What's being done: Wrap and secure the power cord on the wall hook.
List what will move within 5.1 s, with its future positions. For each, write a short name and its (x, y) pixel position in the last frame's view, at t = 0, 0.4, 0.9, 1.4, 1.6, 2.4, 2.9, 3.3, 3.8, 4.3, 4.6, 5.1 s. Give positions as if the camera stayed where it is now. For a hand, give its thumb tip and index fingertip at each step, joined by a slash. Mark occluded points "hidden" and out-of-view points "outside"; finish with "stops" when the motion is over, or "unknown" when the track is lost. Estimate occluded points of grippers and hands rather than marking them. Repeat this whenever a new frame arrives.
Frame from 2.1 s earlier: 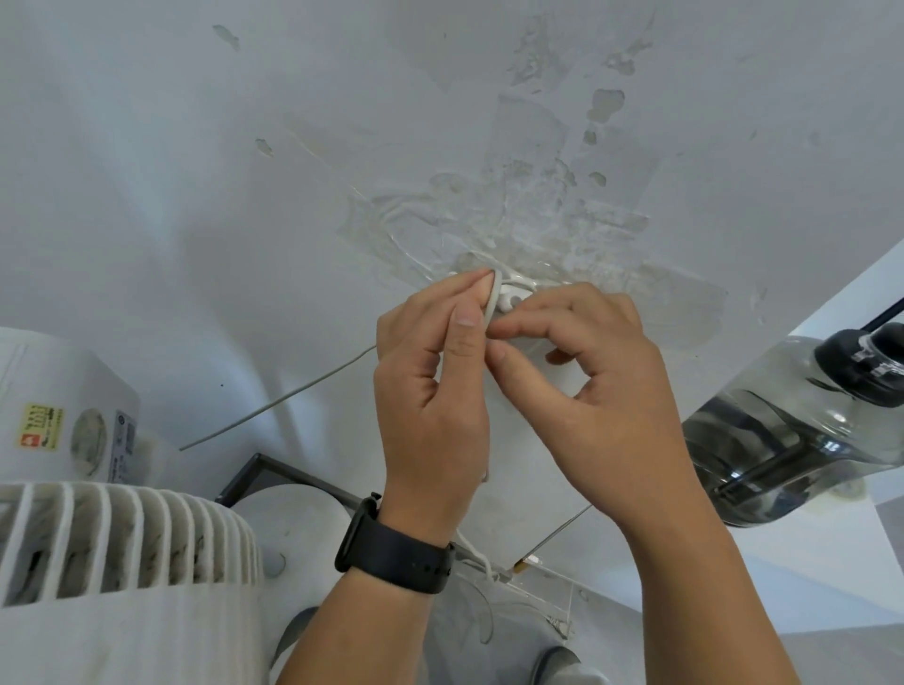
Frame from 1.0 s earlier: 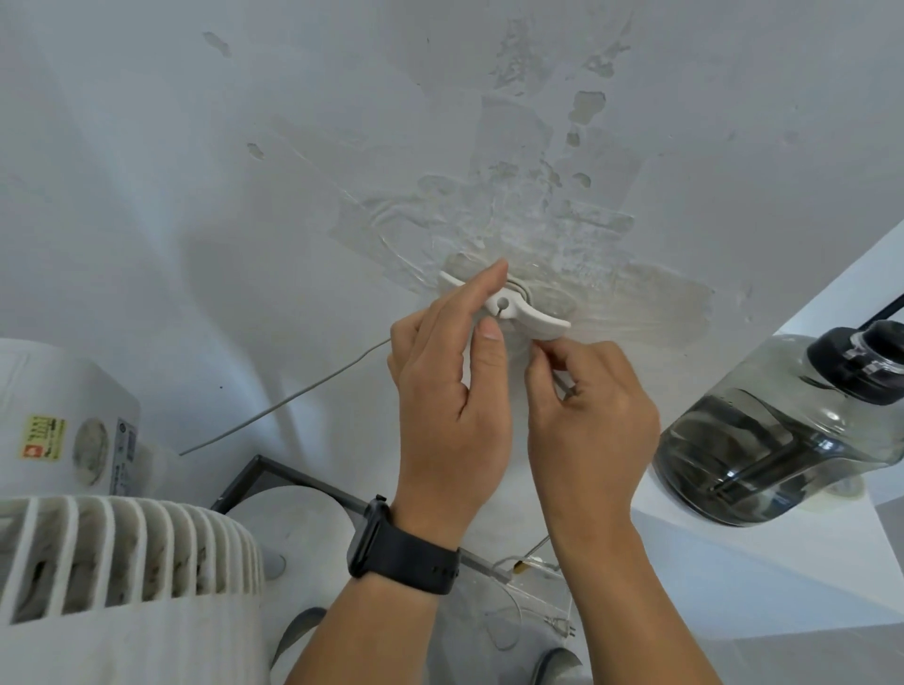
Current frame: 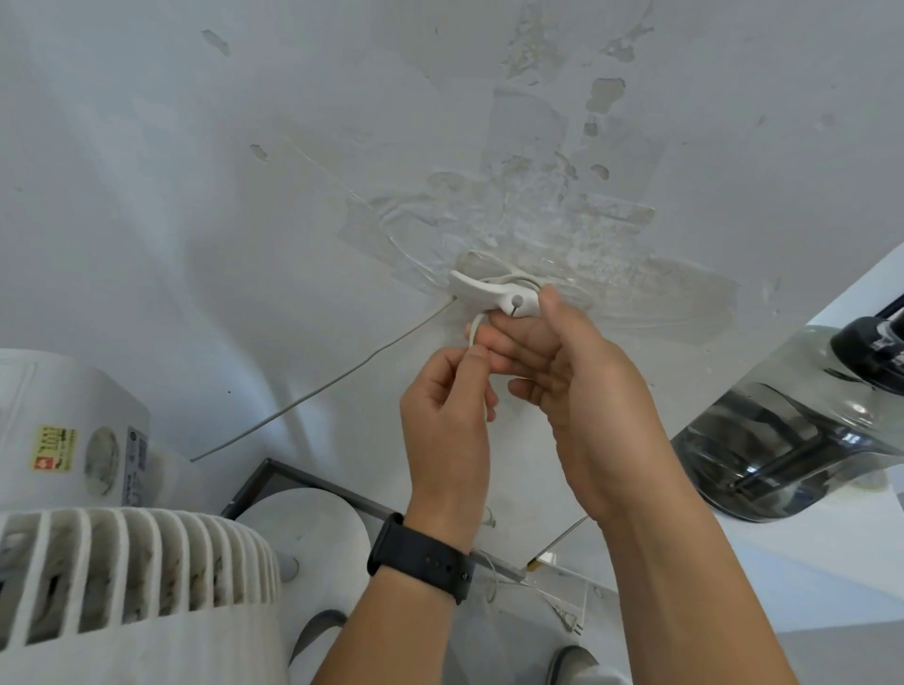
white power cord: (476, 325) (475, 325) (443, 317) (432, 301) (447, 296) (560, 246) (560, 291) (529, 280) (482, 337) (472, 327) (451, 325) (446, 310)
left hand: (474, 352)/(489, 383) (449, 340)/(444, 412) (409, 327)/(425, 356) (406, 310)/(439, 324) (409, 306)/(456, 310) (521, 332)/(504, 255) (524, 337)/(517, 260) (499, 342)/(501, 273) (454, 339)/(476, 331) (446, 333)/(451, 415) (407, 326)/(439, 370) (423, 321)/(441, 324)
right hand: (542, 300)/(484, 319) (546, 279)/(517, 301) (469, 322)/(465, 272) (459, 320)/(462, 300) (515, 294)/(487, 272) (587, 285)/(578, 282) (617, 334)/(611, 331) (507, 353)/(491, 360) (494, 340)/(474, 307) (529, 317)/(478, 264) (511, 312)/(489, 246) (481, 295)/(460, 288)

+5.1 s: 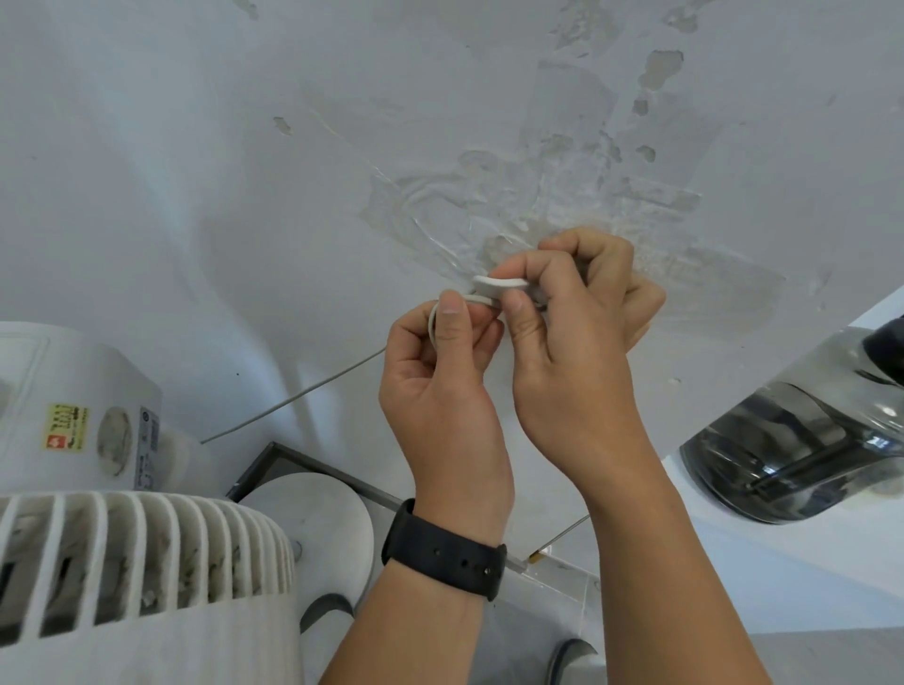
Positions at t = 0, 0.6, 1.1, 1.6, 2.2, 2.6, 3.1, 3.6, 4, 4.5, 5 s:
white power cord: (473, 298) (465, 262) (564, 276) (583, 242) (603, 257) (555, 264) (552, 258) (472, 303) (453, 288) (449, 283) (535, 277)
left hand: (449, 309)/(467, 312) (462, 299)/(477, 263) (518, 313)/(552, 264) (515, 306)/(540, 253) (591, 341)/(579, 248) (541, 328)/(525, 237) (487, 319)/(502, 326) (451, 312)/(453, 356) (438, 306)/(465, 299) (423, 304)/(452, 295) (483, 300)/(522, 265)
right hand: (510, 283)/(489, 275) (520, 305)/(495, 260) (545, 336)/(544, 335) (604, 279)/(592, 281) (675, 328)/(669, 318) (530, 362)/(518, 370) (524, 322)/(506, 298) (508, 293)/(524, 315) (500, 294)/(493, 228) (495, 291)/(461, 288) (511, 320)/(507, 319)

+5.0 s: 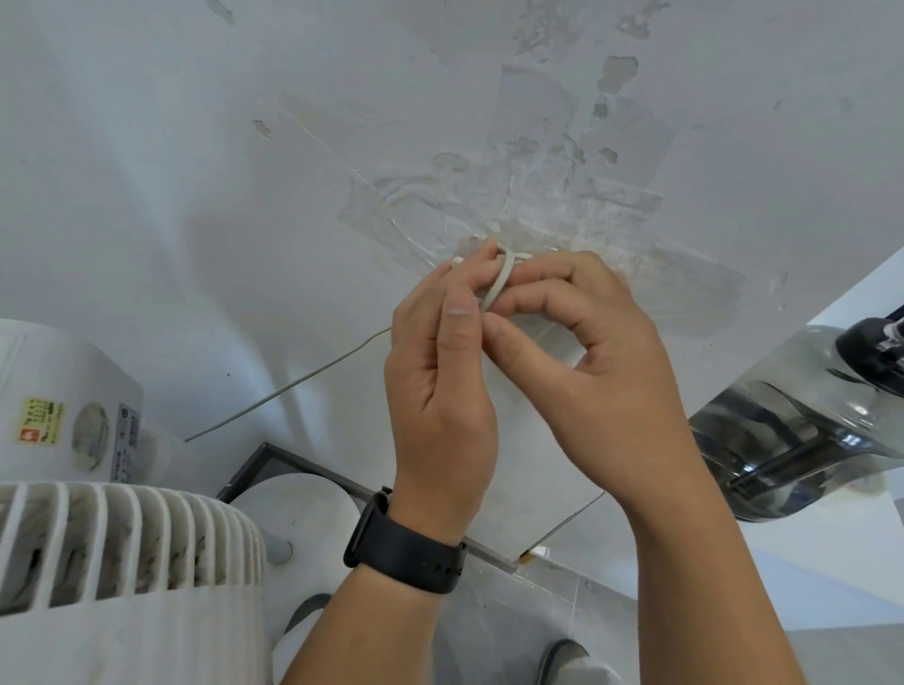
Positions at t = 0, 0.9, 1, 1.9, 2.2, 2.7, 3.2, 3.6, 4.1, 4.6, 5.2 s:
white power cord: (503, 275) (542, 275) (534, 277) (522, 257) (467, 310) (442, 295) (506, 263) (512, 265) (538, 250) (542, 260) (532, 267)
left hand: (452, 298)/(493, 264) (537, 311)/(537, 242) (523, 308)/(528, 245) (442, 308)/(452, 384) (424, 311)/(432, 336) (420, 295)/(435, 306) (434, 289)/(471, 274) (455, 299)/(495, 276) (496, 299)/(506, 254) (534, 309)/(519, 242) (478, 327)/(490, 264)
right hand: (478, 317)/(475, 316) (566, 353)/(557, 346) (529, 349)/(512, 355) (520, 360)/(480, 292) (542, 322)/(492, 261) (485, 295)/(478, 273) (487, 306)/(464, 268) (493, 307)/(484, 287) (572, 260)/(572, 272) (636, 316)/(630, 318) (528, 326)/(515, 330)

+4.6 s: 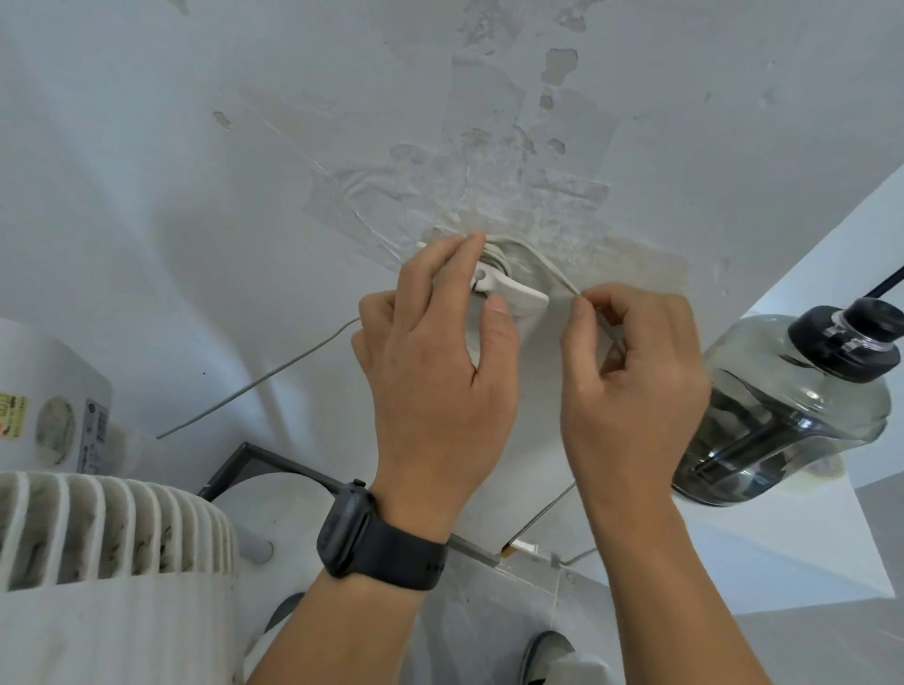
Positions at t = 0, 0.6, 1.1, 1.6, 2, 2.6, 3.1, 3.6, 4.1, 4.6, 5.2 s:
white power cord: (501, 251) (493, 258) (487, 256) (438, 306) (361, 342) (402, 256) (457, 265) (490, 251) (502, 249) (498, 254) (489, 256)
left hand: (491, 298)/(479, 234) (440, 317)/(451, 255) (436, 335)/(465, 380) (423, 311)/(408, 355) (380, 301)/(391, 327) (364, 283)/(420, 254) (417, 291)/(455, 249) (465, 307)/(454, 235) (504, 311)/(476, 226) (487, 319)/(463, 244) (418, 331)/(411, 286)
right hand: (593, 305)/(588, 307) (492, 317)/(480, 321) (474, 311)/(458, 345) (470, 254)/(448, 210) (424, 290)/(402, 248) (449, 270)/(434, 260) (428, 312)/(424, 304) (546, 234)/(518, 237) (619, 274)/(614, 277) (529, 350)/(528, 324) (465, 326)/(463, 303)

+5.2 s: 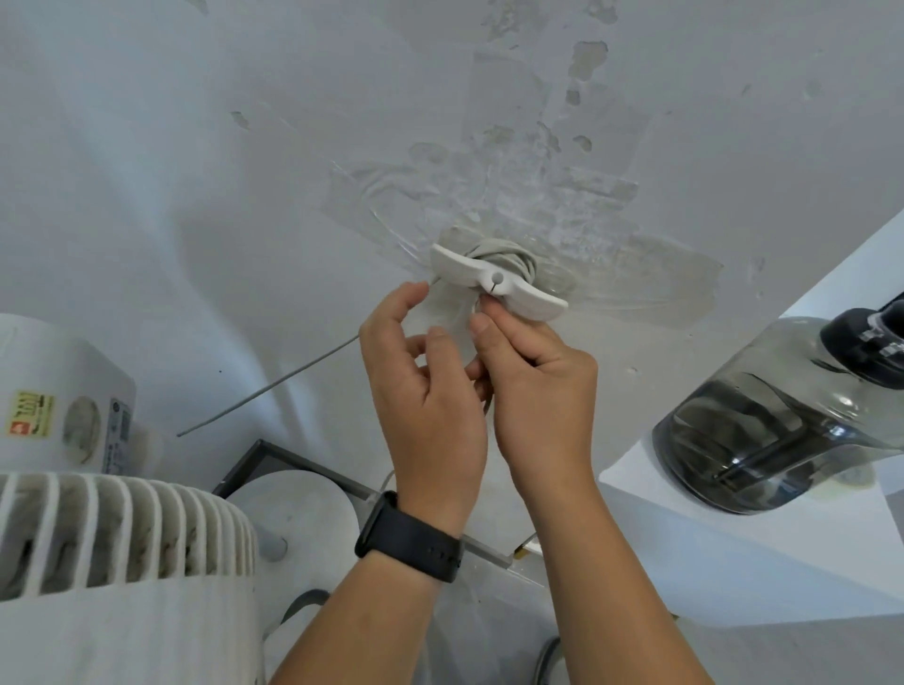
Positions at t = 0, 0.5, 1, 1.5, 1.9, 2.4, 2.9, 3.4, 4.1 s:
white power cord: (504, 256) (503, 255) (463, 310) (428, 305) (420, 289) (415, 293) (430, 254) (504, 247) (511, 258)
left hand: (432, 331)/(425, 287) (467, 330)/(492, 356) (426, 313)/(405, 391) (391, 311)/(418, 324) (382, 277)/(407, 295) (368, 280)/(397, 299) (396, 283)/(451, 261) (459, 291)/(485, 263) (488, 341)/(474, 240)
right hand: (480, 327)/(477, 303) (503, 341)/(480, 301) (537, 281)/(501, 243) (463, 284)/(444, 242) (457, 277)/(434, 273) (473, 279)/(445, 276) (477, 276)/(454, 253) (524, 279)/(512, 269) (584, 331)/(581, 316)

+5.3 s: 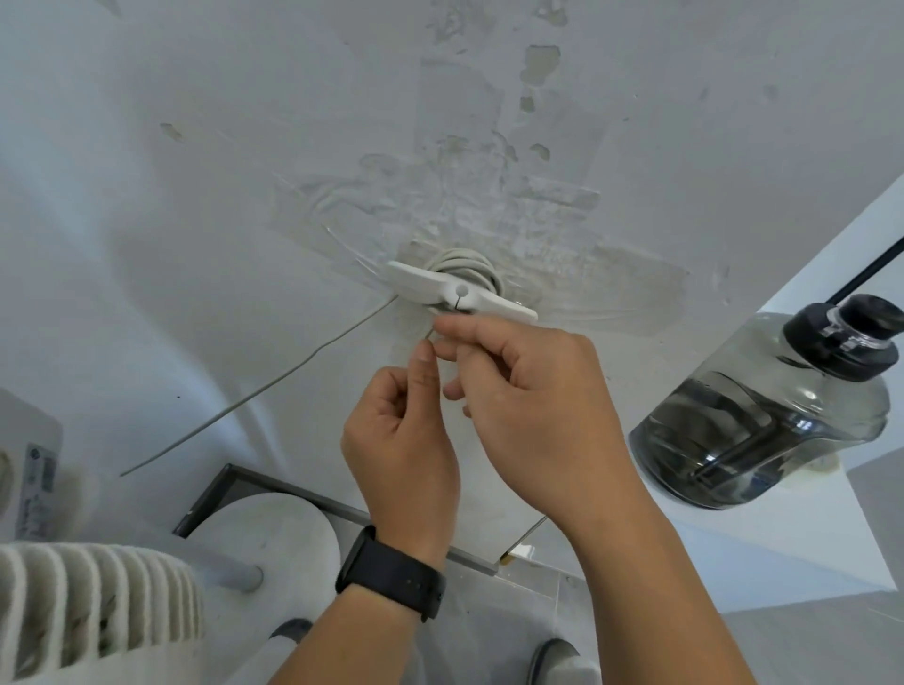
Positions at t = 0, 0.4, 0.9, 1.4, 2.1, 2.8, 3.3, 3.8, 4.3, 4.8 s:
white power cord: (463, 266) (418, 325) (463, 268) (445, 270) (442, 275) (474, 269) (473, 271) (494, 279) (465, 270) (465, 275)
left hand: (421, 342)/(440, 408) (410, 342)/(414, 383) (400, 339)/(402, 410) (353, 313)/(393, 313) (402, 313)/(440, 248) (464, 328)/(444, 241) (502, 304)/(439, 248) (479, 311)/(487, 254) (470, 331)/(400, 263) (412, 349)/(424, 341)
right hand: (467, 340)/(430, 314) (453, 322)/(432, 238) (418, 314)/(410, 293) (422, 313)/(406, 302) (423, 337)/(408, 330) (547, 260)/(524, 228) (581, 283)/(564, 249) (629, 326)/(616, 300) (525, 363)/(511, 334) (464, 369)/(447, 322)

